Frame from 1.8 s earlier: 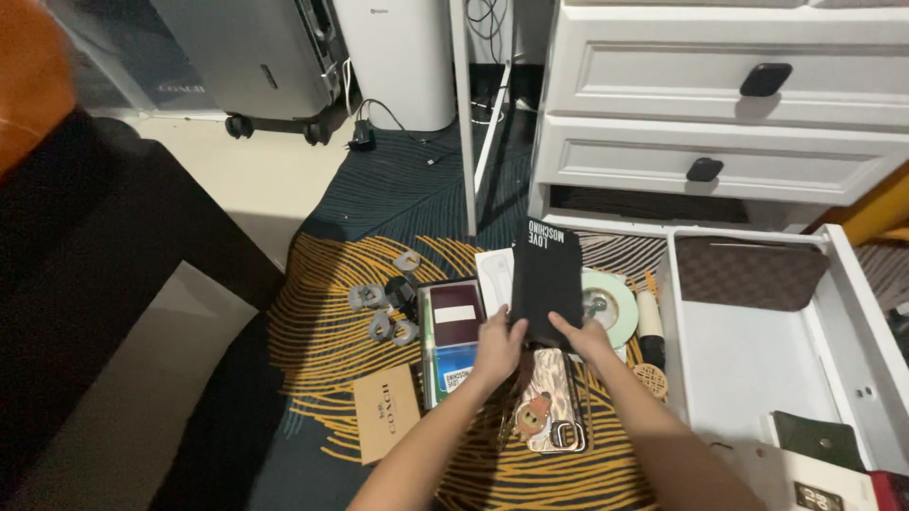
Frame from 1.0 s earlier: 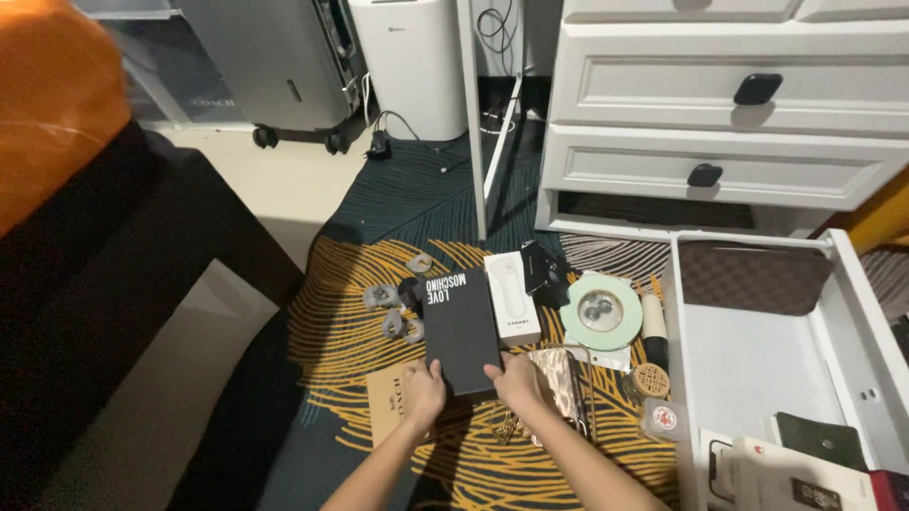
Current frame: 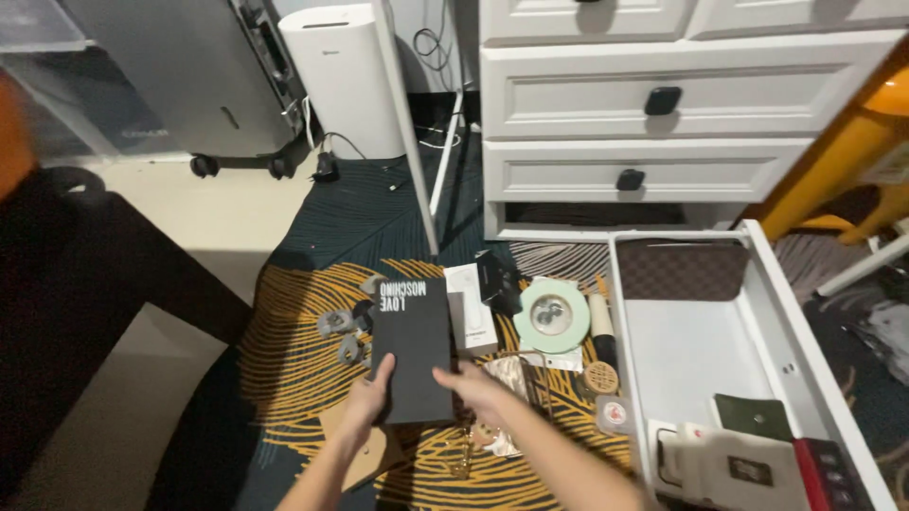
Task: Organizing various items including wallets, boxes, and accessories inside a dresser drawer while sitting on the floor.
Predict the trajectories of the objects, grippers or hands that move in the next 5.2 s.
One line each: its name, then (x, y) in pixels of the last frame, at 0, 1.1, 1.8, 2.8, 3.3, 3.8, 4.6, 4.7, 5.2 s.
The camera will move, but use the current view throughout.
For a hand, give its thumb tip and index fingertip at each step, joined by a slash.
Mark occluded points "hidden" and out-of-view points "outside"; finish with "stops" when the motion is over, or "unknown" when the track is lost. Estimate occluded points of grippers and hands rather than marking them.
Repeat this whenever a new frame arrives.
black Love Moschino box (lid): (412, 349) (702, 331) (689, 331) (723, 332) (692, 348) (667, 350) (674, 364) (674, 364) (744, 363)
white Huawei smart band box: (747, 471) (747, 471) (747, 471) (747, 471) (747, 471) (747, 471) (754, 503) (753, 504) (736, 497)
white phone accessory box: (668, 457) (668, 457) (668, 457) (668, 457) (668, 457) (668, 457) (671, 500) (670, 500) (660, 493)
left hand: (391, 357)/(394, 376) (658, 301)/(639, 272) (652, 355)/(661, 318) (727, 330)/(696, 303) (704, 390)/(663, 334) (699, 423)/(678, 346) (741, 498)/(687, 467) (742, 503)/(686, 465) (680, 419)/(676, 407)
right hand: (437, 370)/(458, 365) (712, 333)/(679, 347) (696, 340)/(686, 362) (728, 338)/(707, 349) (715, 318)/(703, 335) (685, 331)/(686, 341) (720, 437)/(723, 405) (718, 427)/(723, 394) (704, 419)/(714, 396)

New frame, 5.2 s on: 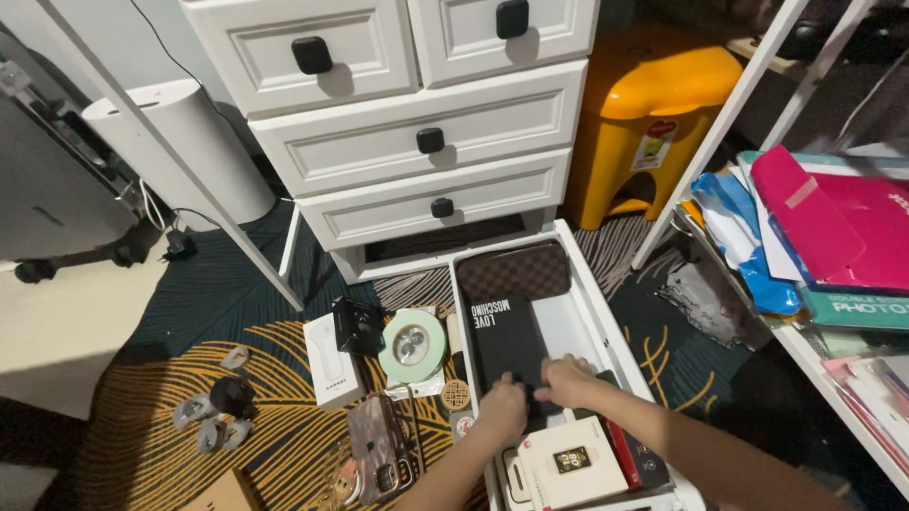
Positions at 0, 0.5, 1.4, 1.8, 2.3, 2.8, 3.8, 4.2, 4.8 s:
white Huawei smart band box: (572, 461) (579, 468) (584, 455) (546, 360) (512, 340) (510, 344) (544, 462) stops
white phone accessory box: (514, 478) (516, 482) (516, 467) (523, 385) (518, 385) (528, 387) (538, 395) stops
black iPhone box: hidden hidden hidden (557, 418) (524, 397) (534, 320) (524, 337) (532, 329) (556, 292)
left hand: (522, 404)/(518, 394) (564, 435)/(536, 448) (547, 446)/(533, 441) (497, 320)/(469, 305) (514, 339)/(511, 343) (515, 342)/(514, 346) (523, 363)/(509, 362) (528, 347)/(525, 358) (549, 352)/(550, 324)
right hand: (538, 399)/(548, 375) (566, 483)/(559, 431) (567, 447)/(544, 427) (538, 352)/(527, 343) (544, 320)/(537, 324) (538, 323)/(539, 344) (551, 340)/(558, 339) (542, 354)/(573, 376) (562, 332)/(585, 305)

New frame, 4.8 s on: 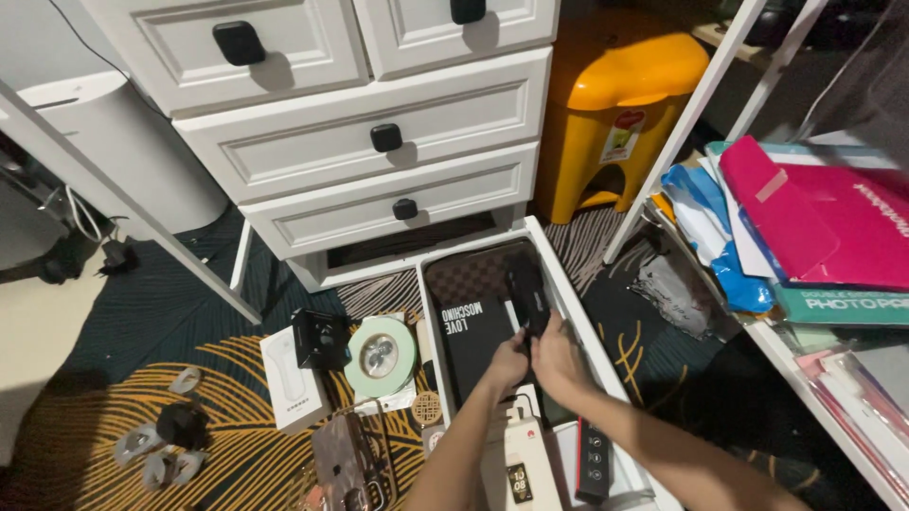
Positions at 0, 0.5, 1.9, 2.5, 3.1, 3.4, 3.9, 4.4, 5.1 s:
white Huawei smart band box: (521, 474) (521, 474) (521, 474) (521, 474) (521, 474) (521, 474) (517, 488) (519, 392) (529, 343)
white phone accessory box: (523, 405) hidden (533, 324) (542, 322) (543, 319) (539, 326) (538, 331) (534, 321) (534, 321)
black iPhone box: (527, 295) (548, 312) (557, 318) stops
dark green wallet: (558, 409) (558, 409) (558, 409) (578, 429) (592, 443) (582, 452) stops
left hand: (522, 358)/(523, 328) (553, 355)/(548, 328) (530, 334)/(522, 308) (544, 347)/(532, 311) (539, 353)/(538, 324) (536, 365)/(537, 335) (513, 483)/(529, 419) (494, 372)/(525, 351) (536, 381)/(522, 330)
right hand: (534, 338)/(557, 309) (566, 348)/(576, 317) (542, 364)/(554, 342) (555, 390)/(550, 387) (564, 449)/(553, 427) (544, 393)/(540, 366) (547, 404)/(541, 354) (533, 396)/(528, 373) (545, 395)/(561, 395)

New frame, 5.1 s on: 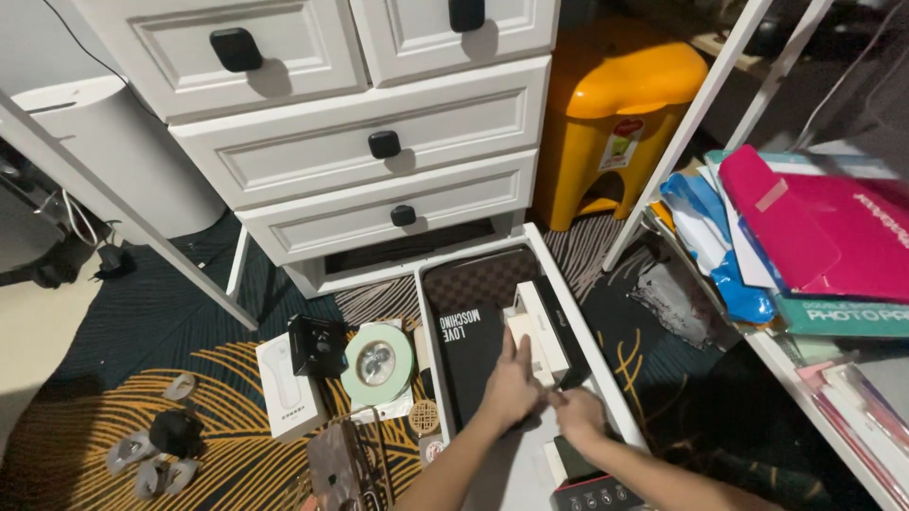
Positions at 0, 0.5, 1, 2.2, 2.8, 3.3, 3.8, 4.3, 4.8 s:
white Huawei smart band box: (528, 345) (514, 320) stops
black earphones box: (317, 345) (317, 345) (317, 345) (308, 337) (425, 314) (543, 383) (553, 391) stops
left hand: (535, 384)/(521, 333) (532, 366)/(514, 319) (510, 374)/(487, 321) (323, 350)/(284, 350) (419, 349)/(403, 323) (537, 396)/(515, 352) (527, 396)/(529, 360) (577, 460)/(561, 422) (568, 460)/(557, 428)
right hand: (544, 399)/(560, 398) (542, 380)/(594, 353) (549, 402)/(587, 376) (386, 369)/(375, 352) (445, 330)/(465, 265) (558, 395)/(535, 354) (567, 382)/(543, 366) (568, 379)/(539, 350) (567, 397)/(552, 401)

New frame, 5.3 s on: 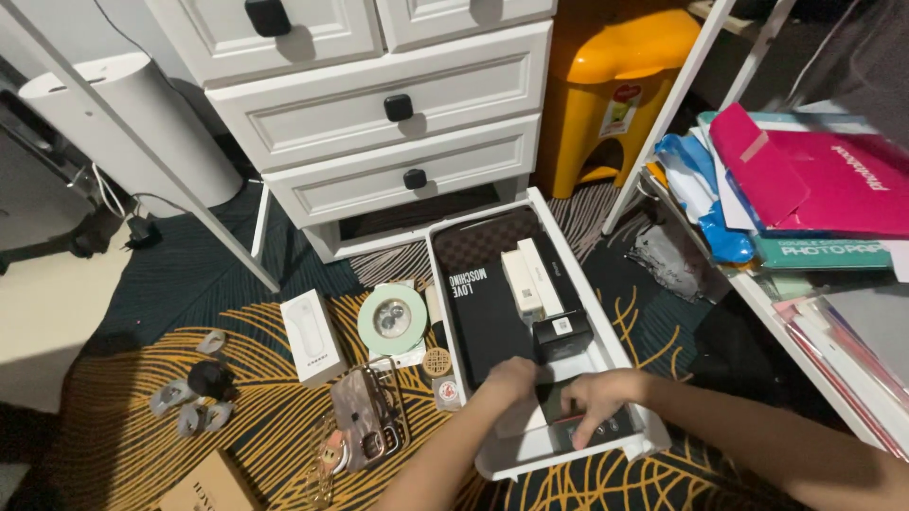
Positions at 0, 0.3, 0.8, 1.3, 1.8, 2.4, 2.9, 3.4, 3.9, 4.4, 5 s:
black earphones box: (561, 335) (561, 335) (561, 335) (561, 335) (561, 335) (544, 328) (547, 337) (544, 332) (550, 327) (546, 340) (564, 326)
black and red box: (592, 429) (574, 406) (512, 357) (515, 350) (560, 355) (545, 369) (573, 376) (562, 361) (564, 359) (555, 367) (536, 348)
dark green wallet: (555, 402) (555, 402) (555, 402) (559, 428) (570, 423) stops
left hand: (524, 385)/(526, 376) (515, 428)/(539, 402) (495, 371)/(490, 347) (498, 360)/(490, 338) (555, 377)/(537, 348) (539, 395)/(526, 357) (550, 391)/(547, 362) (540, 391)/(527, 344) (539, 369)/(531, 337) (544, 394)/(527, 360) (557, 377)/(521, 360)
right hand: (580, 443)/(567, 404) (584, 399)/(554, 377) (566, 376)/(568, 380) (563, 441)/(547, 408) (578, 384)/(575, 385) (560, 373)/(542, 347) (561, 336)/(542, 322) (572, 361)/(542, 311) (583, 344)/(559, 328) (572, 343)/(541, 323) (566, 357)/(563, 313)

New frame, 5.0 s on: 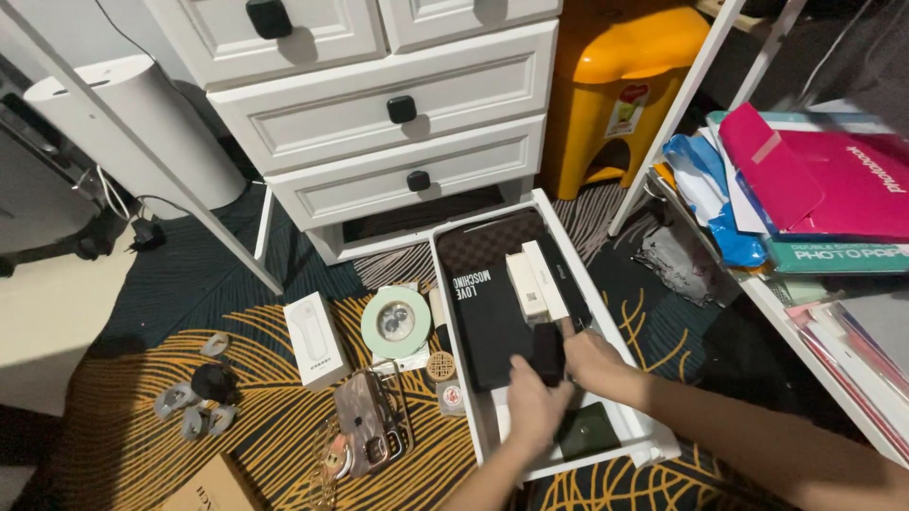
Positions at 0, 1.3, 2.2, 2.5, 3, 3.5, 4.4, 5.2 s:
dark green wallet: (587, 430) (587, 430) (587, 430) (587, 430) (587, 430) (554, 443) (552, 436) (510, 368)
small flat white box: (506, 422) (541, 424) (562, 401) (578, 388) (595, 374) (601, 344) (598, 336) (598, 336)
left hand: (568, 381)/(532, 364) (539, 402)/(530, 406) (568, 406)/(567, 396) (610, 389)/(615, 402) (590, 382)/(598, 388) (578, 406)/(575, 410) (551, 436)/(525, 393) (505, 355)/(503, 334)
right hand: (576, 360)/(573, 315) (598, 396)/(590, 377) (560, 432)/(550, 404) (576, 416)/(577, 396) (595, 370)/(593, 360) (594, 376)/(601, 380) (579, 400)/(576, 385) (523, 377)/(521, 369)

